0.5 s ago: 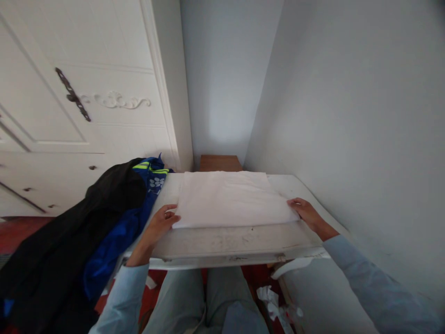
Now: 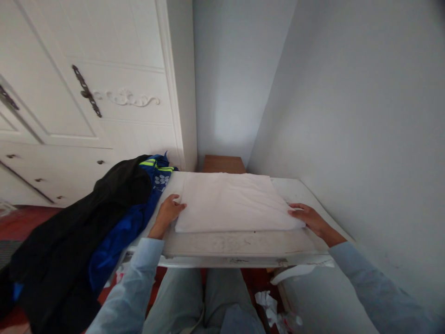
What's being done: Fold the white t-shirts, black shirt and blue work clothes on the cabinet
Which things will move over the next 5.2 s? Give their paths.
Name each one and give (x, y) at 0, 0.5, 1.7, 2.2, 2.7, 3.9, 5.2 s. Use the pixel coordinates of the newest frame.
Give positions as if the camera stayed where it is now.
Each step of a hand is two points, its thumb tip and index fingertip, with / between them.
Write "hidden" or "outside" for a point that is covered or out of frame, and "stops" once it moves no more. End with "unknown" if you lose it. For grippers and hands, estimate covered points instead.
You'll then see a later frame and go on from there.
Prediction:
left hand: (186, 204)/(181, 197) (202, 196)/(197, 187) (213, 198)/(212, 193) (213, 199)/(211, 193) (201, 187)/(197, 183) (237, 186)/(234, 180) (240, 182)/(239, 182)
right hand: (288, 212)/(289, 208) (286, 205)/(286, 204) (266, 184)/(271, 183) (274, 184)/(273, 184) (272, 182)/(273, 185) (279, 202)/(279, 196) (266, 206)/(264, 199)

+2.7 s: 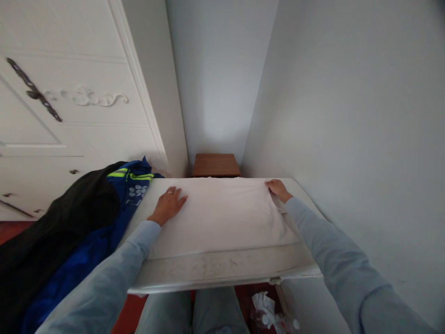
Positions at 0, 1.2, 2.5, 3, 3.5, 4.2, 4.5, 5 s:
left hand: (184, 196)/(181, 190) (224, 193)/(220, 185) (226, 190)/(225, 189) (218, 187)/(221, 184) (227, 185)/(229, 186) (249, 180)/(248, 179) (250, 181)/(244, 179) (257, 190)/(263, 184)
right hand: (264, 184)/(265, 187) (271, 209)/(270, 201) (257, 213)/(254, 205) (254, 207)/(256, 209) (252, 213)/(251, 213) (260, 202)/(265, 205) (270, 191)/(271, 192) (277, 222)/(265, 203)

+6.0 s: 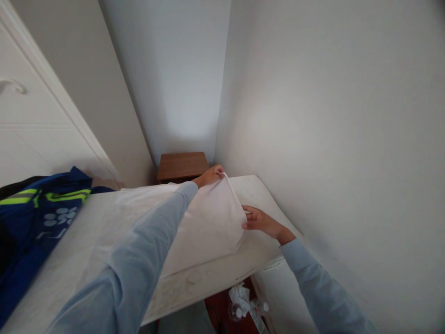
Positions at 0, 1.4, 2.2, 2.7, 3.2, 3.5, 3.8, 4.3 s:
left hand: (222, 176)/(224, 174) (229, 182)/(230, 174) (137, 215)/(135, 207) (123, 239)/(130, 224) (126, 238)/(132, 223) (125, 240)/(130, 220) (133, 250)/(140, 227) (134, 259)/(141, 228)
right hand: (243, 229)/(234, 211) (253, 229)/(252, 213) (237, 196)/(239, 200) (242, 197)/(243, 198) unknown

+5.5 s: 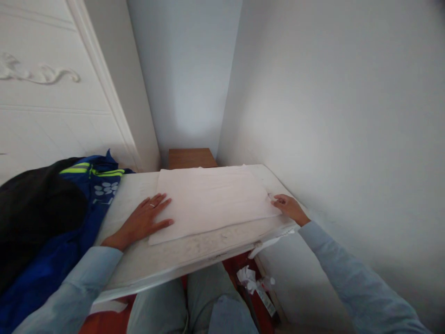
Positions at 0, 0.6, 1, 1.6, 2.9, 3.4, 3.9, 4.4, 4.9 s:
left hand: (171, 221)/(170, 201) (170, 218)/(169, 201) (168, 215)/(168, 202) (168, 216)/(170, 203) (163, 210)/(166, 206) (165, 214)/(172, 209) (164, 210)/(169, 208) (166, 206)/(167, 192) (183, 212)/(182, 198)
right hand: (272, 202)/(272, 200) (277, 203)/(278, 205) (269, 197)/(269, 196) (266, 192)/(265, 193) (266, 191)/(267, 191) (267, 191)/(269, 190) (268, 190)/(270, 191) (261, 184)/(261, 181) (248, 195)/(245, 187)

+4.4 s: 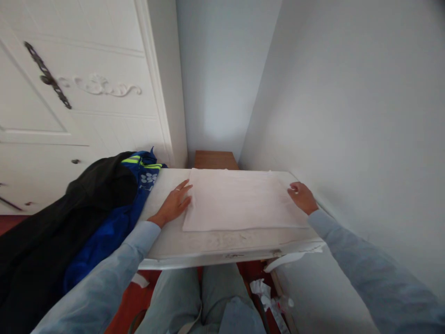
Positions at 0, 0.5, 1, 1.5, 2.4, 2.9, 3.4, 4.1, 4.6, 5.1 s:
white t-shirt: (238, 199) (233, 199) (233, 199) (233, 199) (233, 199) (233, 199) (243, 201) (260, 205) (282, 208) (290, 214)
left hand: (193, 197)/(194, 186) (206, 206)/(206, 194) (220, 205)/(219, 195) (236, 222)/(236, 204) (238, 224)/(237, 205) (237, 224)/(236, 205) (235, 230)/(232, 208) (236, 210)/(233, 198) (252, 189)/(247, 187) (266, 182)/(265, 178)
right hand: (286, 190)/(285, 187) (270, 200)/(268, 192) (269, 193)/(269, 183) (251, 178)/(252, 173) (228, 173)/(230, 169) (259, 180)/(264, 174) unknown

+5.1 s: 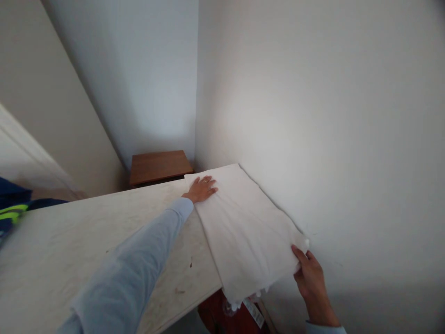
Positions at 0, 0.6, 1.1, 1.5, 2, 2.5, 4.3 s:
left hand: (217, 188)/(216, 182) (237, 211)/(234, 197) (227, 221)/(223, 205) (230, 239)/(224, 215) (234, 252)/(227, 220) stops
right hand: (292, 245)/(294, 245) (281, 253)/(277, 250) (257, 277)/(254, 269) (262, 270)/(265, 287) (238, 195)/(237, 187) (210, 185)/(211, 177) unknown

